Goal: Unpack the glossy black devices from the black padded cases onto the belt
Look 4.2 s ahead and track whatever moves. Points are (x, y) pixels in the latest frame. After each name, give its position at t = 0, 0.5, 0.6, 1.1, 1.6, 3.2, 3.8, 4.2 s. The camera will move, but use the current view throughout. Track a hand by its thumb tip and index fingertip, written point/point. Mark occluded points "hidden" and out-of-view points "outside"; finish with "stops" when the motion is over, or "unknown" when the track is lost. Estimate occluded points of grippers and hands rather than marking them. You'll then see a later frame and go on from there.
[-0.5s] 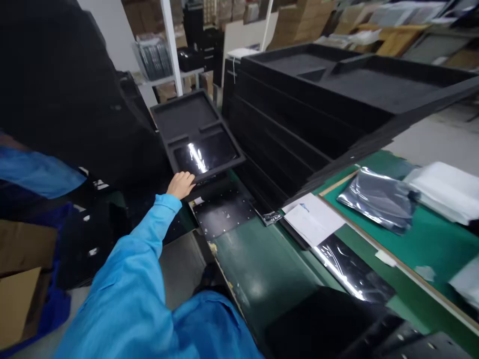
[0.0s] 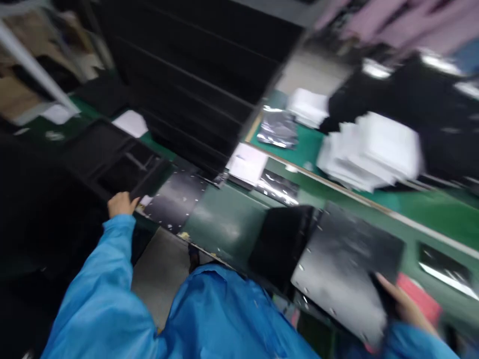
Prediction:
black foam tray: (109, 162) (143, 169) stops
glossy black device: (121, 176) (131, 171) (131, 171) (131, 171) (131, 171) (131, 171) hidden hidden
scuffed black case plate: hidden (347, 273) (358, 283) (347, 273) (330, 268) (337, 265) stops
black case plate with studs: (175, 199) (175, 199) (175, 199) (175, 199) (175, 199) (180, 195) (180, 208) (278, 252)
left hand: (137, 197)/(129, 197) (172, 210)/(168, 208) (206, 233)/(204, 231) (305, 319)/(303, 278) (307, 324)/(298, 263) (182, 184)/(168, 184) (178, 196)/(171, 200) (278, 227)/(271, 224)

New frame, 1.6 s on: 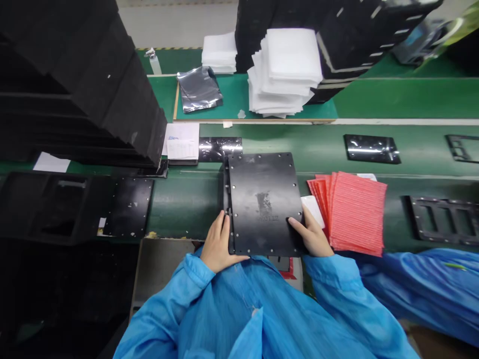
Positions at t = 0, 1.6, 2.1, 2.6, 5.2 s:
black case plate with studs: (129, 206) (133, 205) (142, 216) (211, 215) (229, 205)
left hand: (247, 260)/(228, 215) (122, 196)/(112, 202) (126, 208)/(126, 214) (195, 195)/(197, 193) unknown
right hand: (287, 216)/(289, 197) (221, 235)/(215, 223) (214, 248)/(208, 236) (236, 237)/(248, 209) (273, 216)/(277, 198)

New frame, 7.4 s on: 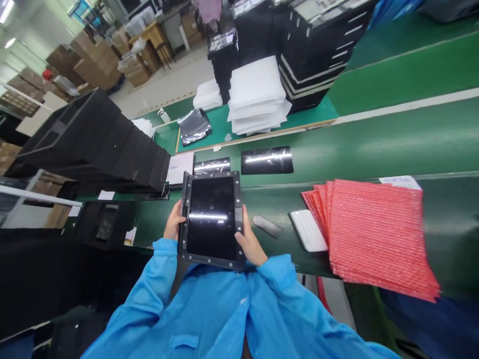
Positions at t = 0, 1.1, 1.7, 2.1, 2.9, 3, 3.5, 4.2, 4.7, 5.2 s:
glossy black device: (212, 217) (180, 223) (108, 220) stops
glossy black device: (266, 161) (266, 161) (266, 161) (266, 161) (300, 163) (327, 185) (255, 215) (232, 219) (228, 221) (226, 220)
black slotted case frame: (212, 220) (205, 214) stops
left hand: (185, 215)/(185, 197) (143, 228)/(160, 220) (108, 221)/(109, 223) unknown
right hand: (236, 229)/(244, 205) (182, 246)/(184, 224) (175, 238)/(185, 233) (271, 200)/(268, 202) (268, 164)/(276, 169) (266, 177)/(274, 180) (217, 201)/(226, 195) (234, 251)/(239, 231) (233, 216)/(244, 196) (233, 179)/(235, 175)

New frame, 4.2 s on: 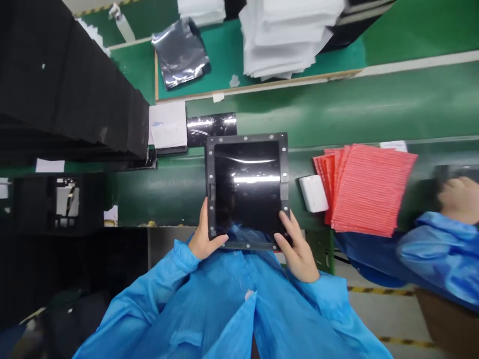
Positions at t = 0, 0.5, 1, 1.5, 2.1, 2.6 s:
left hand: (225, 235)/(204, 197) (220, 180)/(206, 158) (224, 151)/(215, 143) (239, 253)/(246, 246) (205, 208)/(207, 190) (196, 205)/(194, 183)
right hand: (274, 233)/(277, 210) (270, 193)/(278, 166) (267, 144)/(264, 138) (255, 153)/(244, 149) (236, 180)/(226, 162) (249, 262)/(229, 237)

